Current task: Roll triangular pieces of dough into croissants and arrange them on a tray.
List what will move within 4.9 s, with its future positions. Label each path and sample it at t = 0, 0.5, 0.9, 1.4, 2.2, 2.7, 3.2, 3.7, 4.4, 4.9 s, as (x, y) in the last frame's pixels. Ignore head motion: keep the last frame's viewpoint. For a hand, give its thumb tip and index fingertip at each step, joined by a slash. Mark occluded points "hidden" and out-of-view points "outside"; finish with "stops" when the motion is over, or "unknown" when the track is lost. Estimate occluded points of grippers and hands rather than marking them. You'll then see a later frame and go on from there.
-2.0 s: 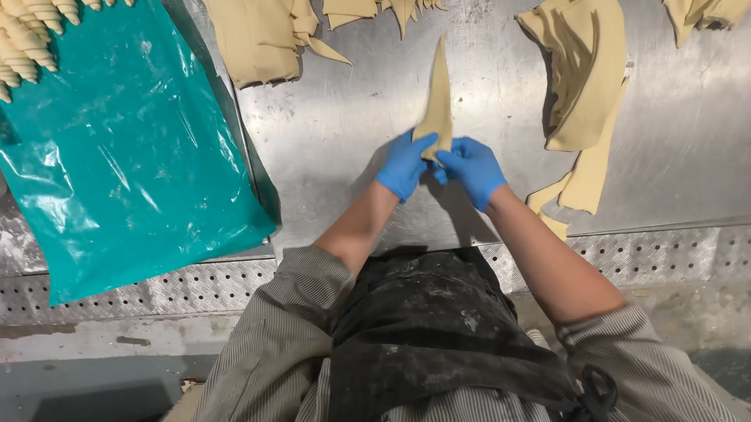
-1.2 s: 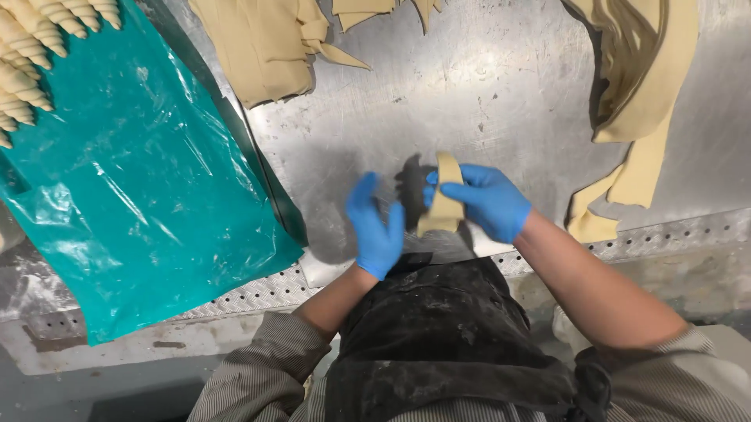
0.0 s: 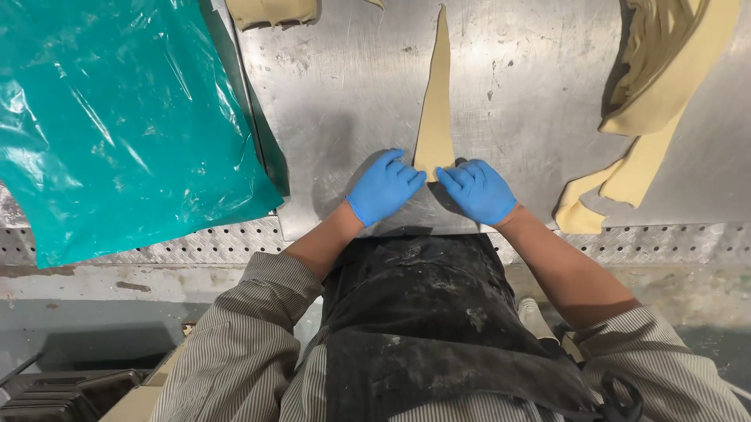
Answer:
dough triangle rolled into a croissant: (435, 131) (440, 133) (443, 137) (452, 118) (445, 109) (446, 231) (442, 361) (397, 393) (373, 403) (332, 381)
left hand: (410, 182)/(419, 175) (427, 207)/(433, 171) (419, 190)/(431, 176) (432, 184)/(437, 148) (411, 169)/(393, 128) (426, 201)/(437, 184) (421, 236)/(431, 212) (407, 238)/(419, 219) (402, 228)/(418, 211) (399, 218)/(406, 203)
right hand: (451, 187)/(437, 170) (429, 209)/(443, 173) (440, 187)/(441, 166) (432, 194)/(444, 156) (444, 151)/(435, 112) (487, 184)/(460, 155) (483, 228)/(458, 186) (490, 227)/(460, 182) (480, 231)/(446, 185) (462, 219)/(433, 170)

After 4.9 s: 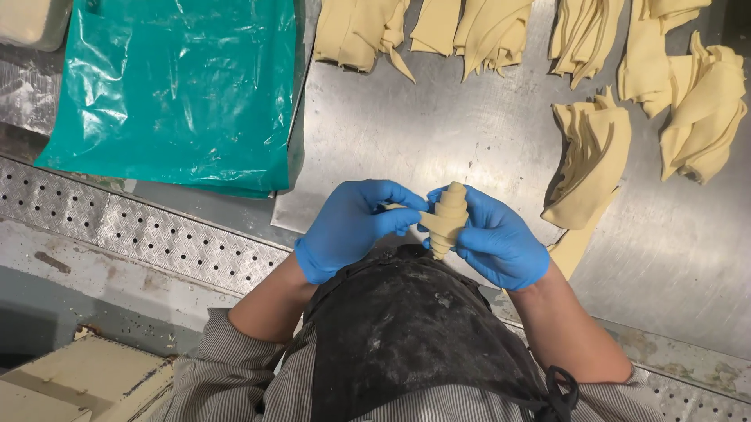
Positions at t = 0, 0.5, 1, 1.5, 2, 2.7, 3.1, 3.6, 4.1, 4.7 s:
dough triangle rolled into a croissant: (447, 220) (385, 187) (267, 100) outside outside outside outside outside outside hidden
dough triangle rolled into a croissant: hidden hidden hidden hidden hidden (510, 16) (508, 16) (469, 83) (458, 194) (450, 195)
left hand: (413, 218)/(419, 211) (358, 183)/(367, 180) (277, 115)/(283, 100) outside outside (364, 145)/(343, 95) (326, 151)/(306, 116) (434, 99)/(464, 102) (457, 209)/(470, 206) (432, 201)/(426, 166)
right hand: (458, 234)/(439, 196) (410, 192)/(388, 167) (299, 118)/(287, 112) (327, 101)/(330, 91) (425, 186)/(425, 180) outside outside (481, 90)/(485, 86) (475, 144)/(451, 146) (453, 169)/(443, 163)

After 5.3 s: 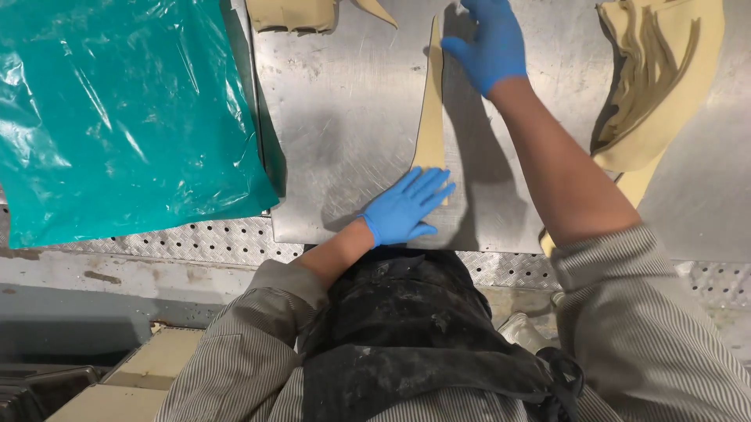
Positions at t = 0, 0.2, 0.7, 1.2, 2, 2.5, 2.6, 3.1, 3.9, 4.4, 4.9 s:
dough triangle rolled into a croissant: (431, 135) (442, 139) (441, 129) (443, 128) (442, 115) (432, 184) (437, 208) (423, 244) (422, 238) (431, 250) (432, 239)
left hand: (435, 231)/(451, 184) (419, 206)/(424, 178) (415, 213)/(429, 180) (419, 205)/(431, 172) (379, 182)/(368, 148) (412, 179)/(422, 177) (412, 212)/(418, 208) (370, 261)/(380, 243) (358, 245)/(369, 223) (350, 241)/(365, 220) (377, 247)/(393, 229)
right hand: (449, 36)/(458, 10) (453, 169)/(452, 163) (432, 217)/(435, 189) (426, 214)/(439, 176) (431, 166)/(426, 134) (450, 177)/(428, 154) (457, 199)/(437, 173) (443, 238)/(422, 205) (444, 239)/(421, 203) (445, 254)/(420, 209) (436, 249)/(419, 201)

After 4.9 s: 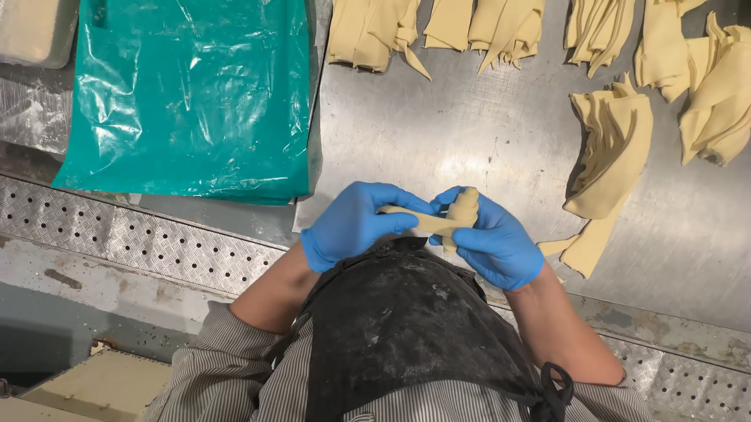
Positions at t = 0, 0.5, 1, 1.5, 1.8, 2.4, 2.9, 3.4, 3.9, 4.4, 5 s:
dough triangle rolled into a croissant: (458, 219) (458, 217) (447, 211) (419, 192) (340, 127) outside outside stops
dough triangle rolled into a croissant: hidden hidden hidden hidden hidden hidden (384, 22) (384, 22) (372, 37) (458, 105) (458, 219)
left hand: (413, 222)/(426, 212) (405, 208)/(415, 198) (418, 202)/(429, 194) (396, 192)/(408, 183) (331, 131)/(346, 108) outside (364, 53)/(347, 2) (376, 49)/(384, 30) (388, 52)/(361, 34) (440, 98)/(452, 84) (392, 173)/(379, 152)
right hand: (457, 235)/(442, 200) (461, 226)/(443, 195) (458, 219)/(439, 189) (436, 203)/(415, 181) (365, 164)/(357, 140) (373, 108)/(376, 100) (416, 166)/(418, 158) (484, 237)/(483, 228) (476, 204)/(468, 195) (497, 166)/(458, 170) (466, 196)/(451, 191)

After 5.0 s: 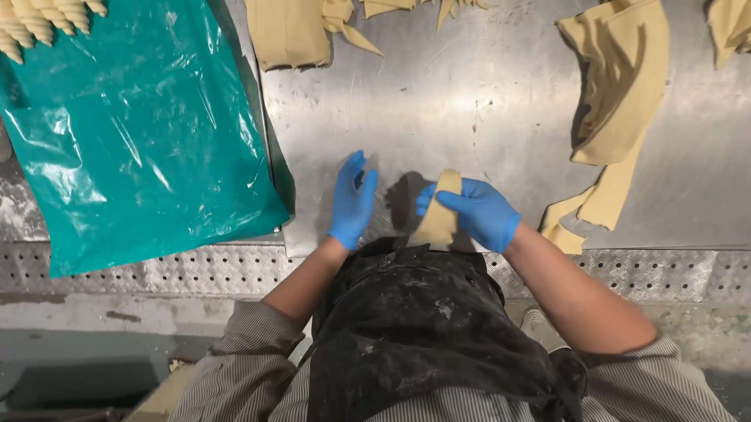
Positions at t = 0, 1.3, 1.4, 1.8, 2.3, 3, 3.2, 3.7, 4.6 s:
dough triangle rolled into a croissant: (440, 213) (414, 151) (418, 149) (425, 152) (427, 145) (417, 185) (410, 207) (407, 239) (409, 236)
left hand: (373, 174)/(359, 154) (403, 212)/(407, 192) (406, 223)/(416, 196) (411, 230)/(418, 195) (380, 195)/(365, 159) (385, 184)/(398, 163) (386, 229)/(398, 207) (368, 256)/(376, 239) (365, 249)/(367, 238)
right hand: (444, 188)/(431, 185) (424, 213)/(419, 200) (420, 229)/(416, 201) (420, 231)/(424, 196) (412, 217)/(413, 181) (429, 172)/(410, 164) (434, 200)/(413, 186) (419, 242)/(401, 222) (428, 244)/(407, 209)

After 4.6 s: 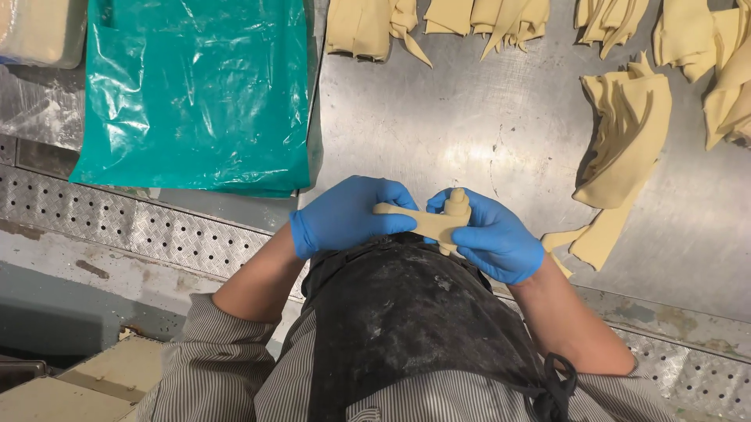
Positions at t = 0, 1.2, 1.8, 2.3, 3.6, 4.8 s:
dough triangle rolled into a croissant: (446, 222) (396, 219) (402, 205) (382, 172) outside outside
flat dough triangle: hidden hidden hidden hidden (361, 5) (392, 7)
left hand: (407, 223)/(405, 217) (403, 214)/(411, 205) (406, 208)/(418, 195) (404, 196)/(407, 189) outside (394, 30)/(392, 25)
right hand: (459, 235)/(440, 201) (446, 228)/(432, 194) (450, 228)/(435, 193) (446, 204)/(428, 178) (404, 121)/(404, 119) (508, 244)/(499, 237)

